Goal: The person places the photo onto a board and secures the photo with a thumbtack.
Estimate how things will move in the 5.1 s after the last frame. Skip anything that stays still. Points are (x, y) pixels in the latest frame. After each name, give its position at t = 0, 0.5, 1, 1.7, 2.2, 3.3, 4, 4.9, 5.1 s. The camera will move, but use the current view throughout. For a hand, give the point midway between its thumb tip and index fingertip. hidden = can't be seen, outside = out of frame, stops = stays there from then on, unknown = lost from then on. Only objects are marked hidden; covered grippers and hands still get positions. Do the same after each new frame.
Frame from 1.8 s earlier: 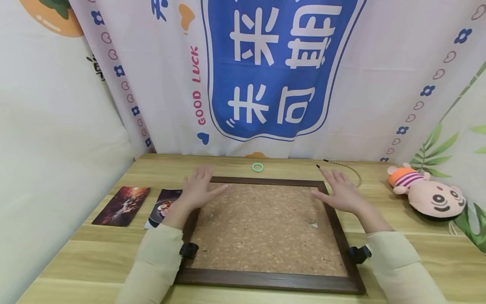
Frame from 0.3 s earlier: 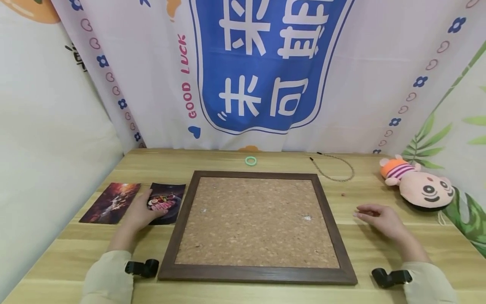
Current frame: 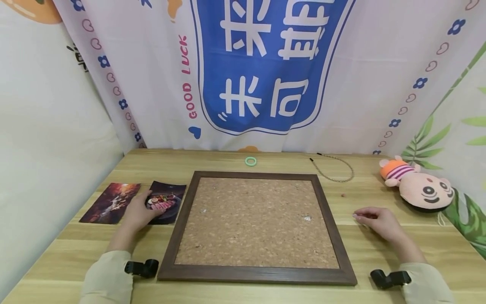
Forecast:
dark photo of a steak dish: (165, 203) (163, 203) (158, 194) (179, 179) (231, 176) (293, 194) (296, 197) stops
white thumbtack: (355, 215) (354, 215) (357, 206) (350, 177) (334, 161) (298, 172) (297, 178) stops
left hand: (150, 199) (144, 197) (135, 191) (157, 177) (209, 174) (272, 192) (276, 195) (278, 199) (278, 199)
right hand: (347, 213) (347, 213) (351, 206) (343, 177) (325, 162) (291, 170) (290, 176) stops

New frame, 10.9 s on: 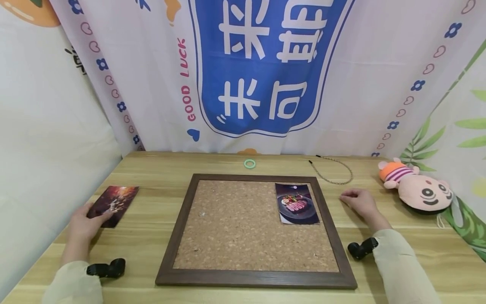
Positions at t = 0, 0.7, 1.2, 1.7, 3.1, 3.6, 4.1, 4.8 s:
red and purple photo: hidden (115, 207) (124, 212) hidden (205, 190) (211, 197) (213, 201) (214, 201)
red thumbtack: (341, 198) (343, 197) (348, 194) (343, 185) (257, 168) (233, 181) (226, 188) (225, 191)
right hand: (335, 195) (337, 195) (340, 193) (335, 185) (250, 168) (227, 182) (219, 188) (218, 191)

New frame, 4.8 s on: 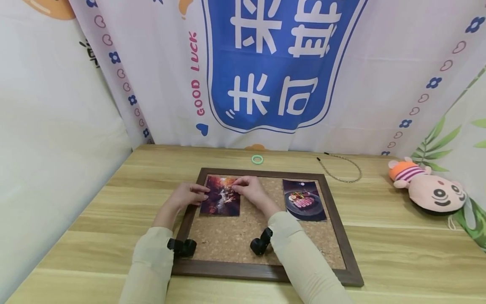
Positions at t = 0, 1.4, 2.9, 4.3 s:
red thumbtack: (232, 186) (231, 184) (223, 179) (224, 178)
right hand: (226, 186) (225, 184) (216, 178) (217, 177)

